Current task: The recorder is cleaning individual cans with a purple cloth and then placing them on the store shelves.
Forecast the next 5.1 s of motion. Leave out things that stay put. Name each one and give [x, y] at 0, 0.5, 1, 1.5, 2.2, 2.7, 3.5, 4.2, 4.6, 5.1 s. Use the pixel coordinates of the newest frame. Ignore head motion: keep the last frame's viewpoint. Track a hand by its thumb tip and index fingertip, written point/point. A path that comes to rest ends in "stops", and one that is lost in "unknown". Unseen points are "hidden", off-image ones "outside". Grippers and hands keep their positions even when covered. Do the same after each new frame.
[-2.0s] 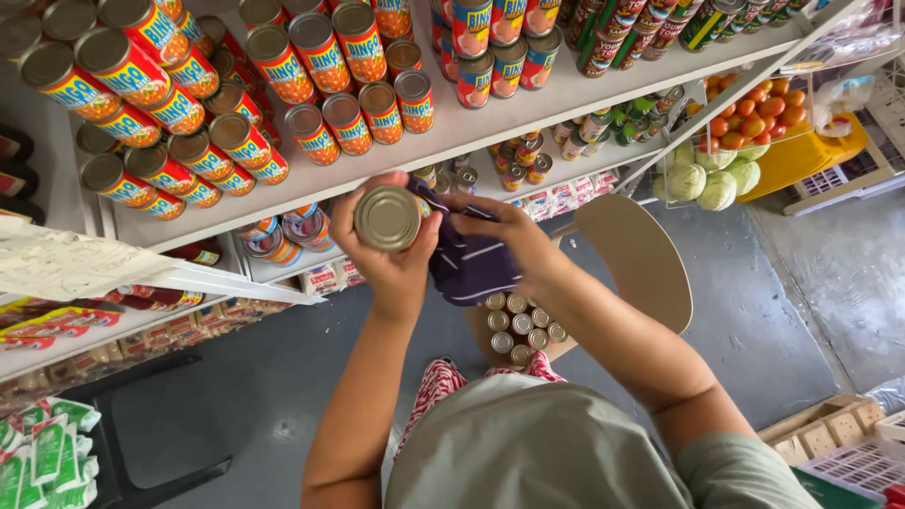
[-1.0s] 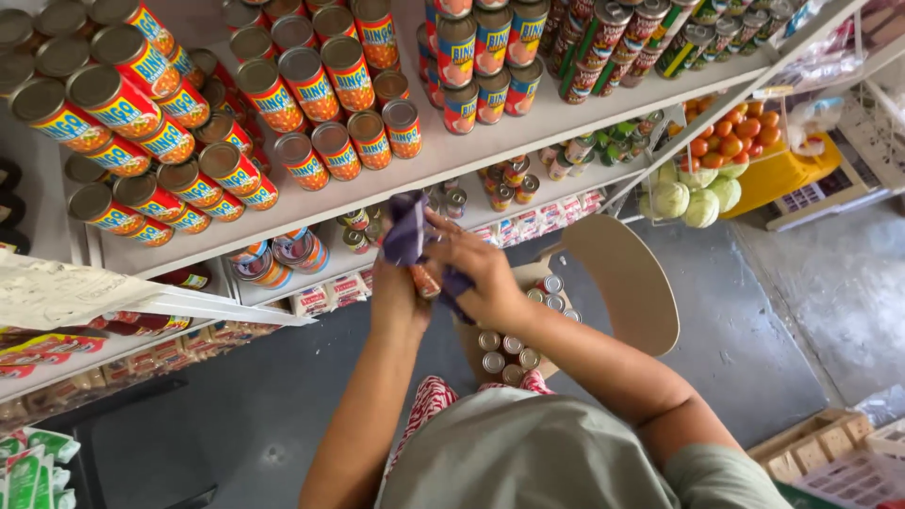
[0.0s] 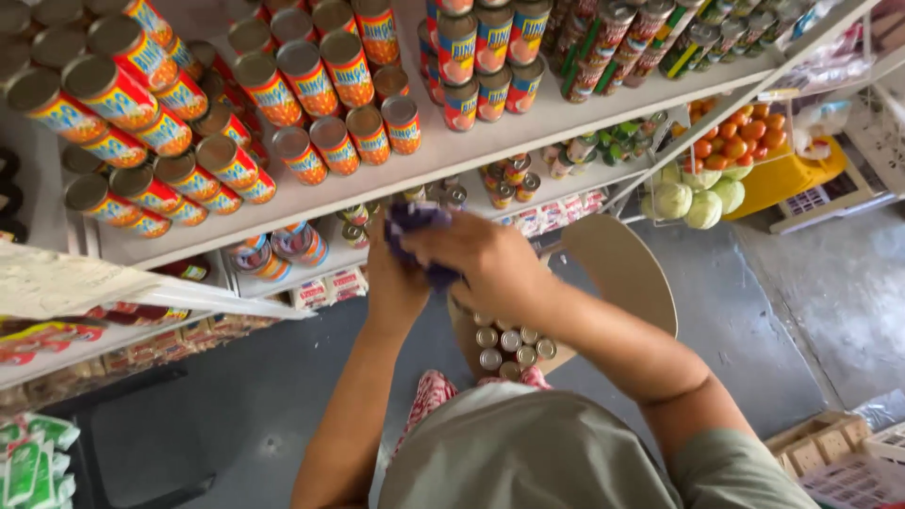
purple striped cloth: [416, 230] [422, 251] [432, 231] [406, 245] [466, 268] [451, 189] [413, 109] [407, 105] [413, 97] [504, 269]
red-orange Bingo can: [410, 245] [415, 257] [420, 268] [401, 263] [368, 254] [391, 142] [387, 55] [381, 49] [364, 43] [364, 43]
left hand: [444, 253]/[417, 216] [443, 253]/[418, 215] [466, 264]/[425, 235] [382, 233]/[377, 221] [428, 248]/[345, 235] [431, 172]/[386, 122] [402, 82]/[377, 42] [389, 75]/[374, 46] [374, 62]/[363, 27] [463, 298]/[464, 280]
right hand: [448, 267]/[418, 255] [441, 277]/[422, 259] [458, 265]/[429, 243] [423, 298]/[396, 267] [449, 238]/[451, 217] [440, 155]/[442, 139] [404, 105]/[415, 72] [409, 108]/[413, 71] [414, 114]/[412, 56] [495, 273]/[502, 247]

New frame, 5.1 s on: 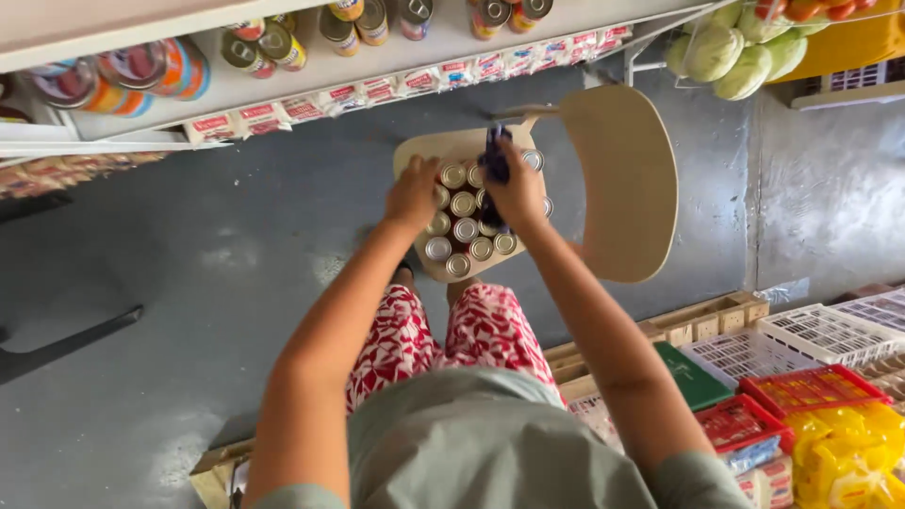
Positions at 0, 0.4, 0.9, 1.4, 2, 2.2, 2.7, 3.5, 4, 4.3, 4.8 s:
purple striped cloth: [495, 167] [481, 185] [518, 229] [448, 243] [168, 223] [180, 257] [202, 211] [371, 267] [425, 186] [246, 165] [176, 237]
red-orange Bingo can: [451, 175] [461, 181] [473, 199] [279, 258] [284, 247] [286, 244] [291, 236] [203, 284] [211, 244] [267, 279] [289, 306]
left hand: [433, 190]/[437, 165] [449, 185]/[457, 165] [465, 226]/[455, 162] [192, 196]/[225, 133] [129, 133]/[285, 103] [98, 128]/[263, 60] [132, 154]/[282, 101] [334, 232]/[134, 159] [114, 170]/[113, 113] [122, 199]/[257, 142] [107, 207]/[254, 140]
right hand: [481, 171]/[498, 133] [479, 204]/[477, 172] [511, 174]/[498, 163] [408, 233]/[407, 181] [247, 286]/[178, 265] [221, 332]/[158, 316] [262, 290]/[231, 276] [362, 197]/[345, 156] [458, 216]/[468, 158] [305, 247]/[268, 193] [277, 308]/[213, 273]

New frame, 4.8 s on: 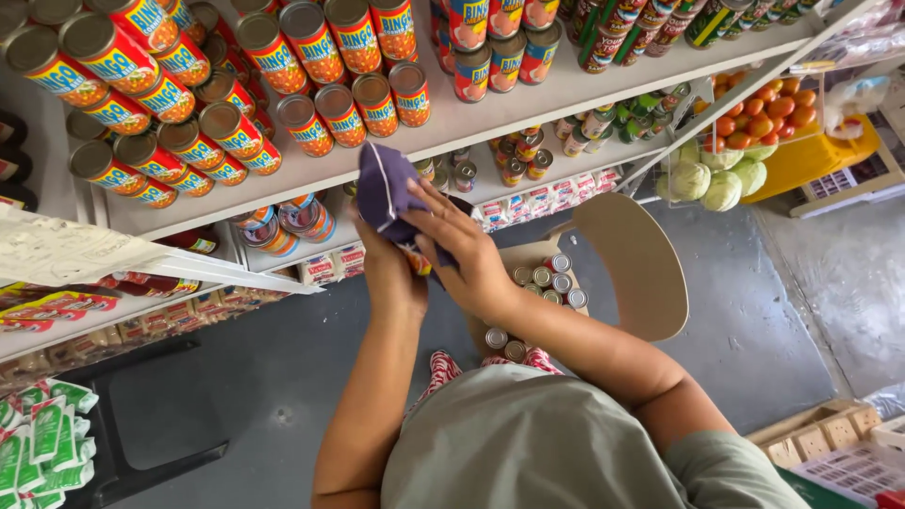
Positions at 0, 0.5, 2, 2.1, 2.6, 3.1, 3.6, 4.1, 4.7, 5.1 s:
purple striped cloth: [387, 195] [405, 184] [389, 228] [412, 184] [378, 211] [469, 294] [460, 230] [502, 183] [430, 242] [450, 210]
red-orange Bingo can: [414, 257] [399, 235] hidden [423, 249] [416, 258] [419, 251] [424, 270] [417, 256] [417, 268] [400, 251]
left hand: [345, 212]/[394, 197] [340, 213]/[385, 203] [367, 216]/[403, 204] [378, 217]/[413, 211] [390, 225]/[402, 222] [470, 260]/[404, 218] [432, 266]/[426, 233] [456, 270]/[422, 229] [445, 271]/[415, 237] [447, 257]/[398, 226]
right hand: [417, 235]/[398, 210] [428, 222]/[412, 202] [411, 268]/[396, 263] [433, 231]/[420, 215] [408, 238]/[403, 229] [455, 234]/[447, 233] [488, 211]/[484, 211] [495, 202]/[510, 193] [459, 274]/[447, 252] [457, 228]/[456, 205]

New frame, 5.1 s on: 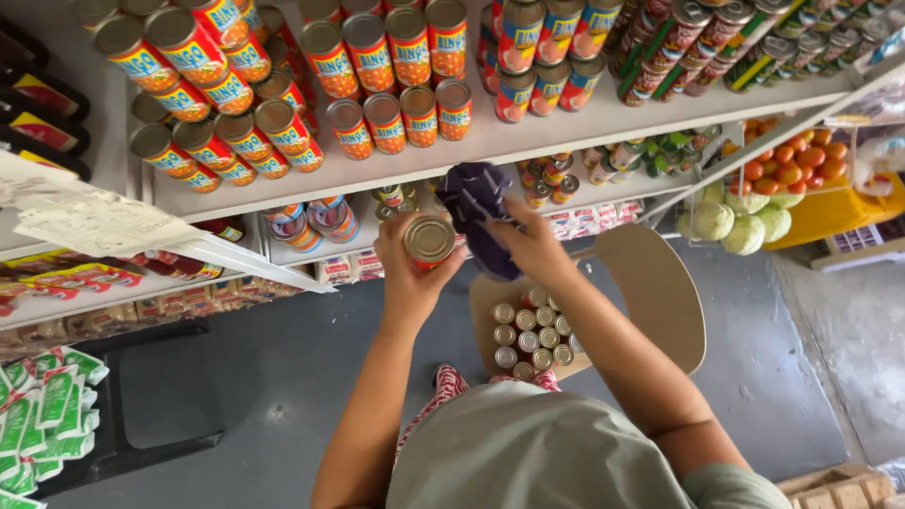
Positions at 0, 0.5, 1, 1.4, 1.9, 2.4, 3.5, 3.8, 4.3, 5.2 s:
purple striped cloth: [478, 209] [478, 242] [417, 143] [385, 120] [387, 119] [393, 115] [377, 112] [378, 114] [378, 116] [425, 99]
red-orange Bingo can: [428, 242] [331, 121] [336, 96] [336, 99] [338, 101] [335, 94] [330, 95] stops
left hand: [472, 253]/[429, 217] [377, 112]/[324, 94] [368, 106]/[320, 86] [372, 131]/[333, 103] [369, 135]/[337, 109] [360, 131]/[336, 108] [365, 130]/[329, 104] [365, 133]/[335, 107] [369, 141]/[320, 105] [394, 138]/[392, 131]
right hand: [484, 227]/[484, 205] [486, 249]/[483, 228] [425, 156]/[425, 123] [382, 131]/[374, 102] [396, 126]/[386, 95] [399, 125]/[393, 92] [385, 124]/[375, 91] [385, 124]/[377, 92] [387, 127]/[378, 96] [426, 113]/[440, 89]

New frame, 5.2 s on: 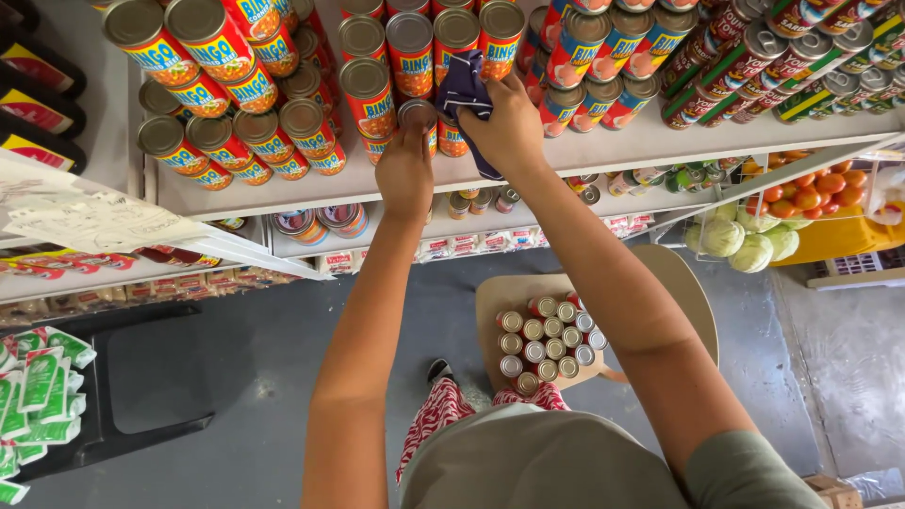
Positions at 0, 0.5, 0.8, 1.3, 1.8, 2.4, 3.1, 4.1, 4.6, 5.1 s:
purple striped cloth: [464, 96] [458, 116] [454, 126] [454, 129] [491, 123] [491, 127] [540, 229] [533, 278] [495, 220] [436, 258]
red-orange Bingo can: [509, 321] [509, 321] [509, 321] [509, 321] [509, 321] [509, 321] [509, 321] [523, 297] [506, 284] [464, 301]
left hand: [424, 135]/[422, 127] [449, 166]/[442, 166] [444, 157]/[440, 144] [447, 54]/[448, 32] [459, 125]/[462, 123] [455, 131]/[459, 128] [487, 266]/[492, 255] [527, 304]/[512, 270] [472, 234]/[496, 218] [426, 226]/[460, 205]
right hand: [464, 112]/[482, 85] [485, 123]/[463, 79] [468, 126]/[456, 109] [470, 129]/[457, 116] [500, 129]/[498, 109] [506, 131]/[493, 115] [538, 210]/[537, 201] [535, 298]/[541, 291] [514, 256]/[507, 229] [465, 284]/[442, 262]

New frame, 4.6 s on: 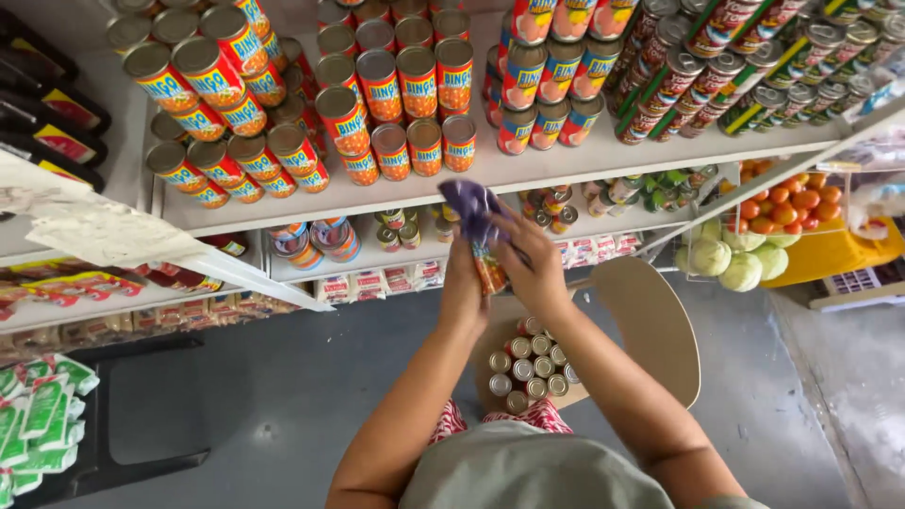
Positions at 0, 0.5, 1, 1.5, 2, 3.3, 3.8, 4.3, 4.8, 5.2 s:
purple striped cloth: [475, 212] [427, 242] [499, 229] [469, 249] [471, 253] [471, 248] [474, 250] [431, 221] [482, 191] [448, 151]
red-orange Bingo can: [489, 269] [453, 282] [458, 255] hidden hidden [440, 245] [435, 245] [458, 273] [445, 215] [405, 119]
left hand: [461, 233]/[483, 222] [421, 225]/[451, 212] [496, 271]/[462, 232] [473, 255]/[459, 228] [498, 262]/[468, 234] [411, 223]/[441, 229] [414, 226]/[438, 234] [444, 248]/[453, 237] [457, 209]/[422, 189] [415, 128]/[383, 75]
right hand: [494, 243]/[485, 218] [453, 266]/[431, 243] [503, 255]/[504, 251] [495, 280]/[483, 267] [500, 279]/[485, 267] [477, 285]/[471, 271] [480, 286]/[472, 272] [458, 247]/[441, 221] [489, 194]/[491, 184] [440, 154]/[439, 145]

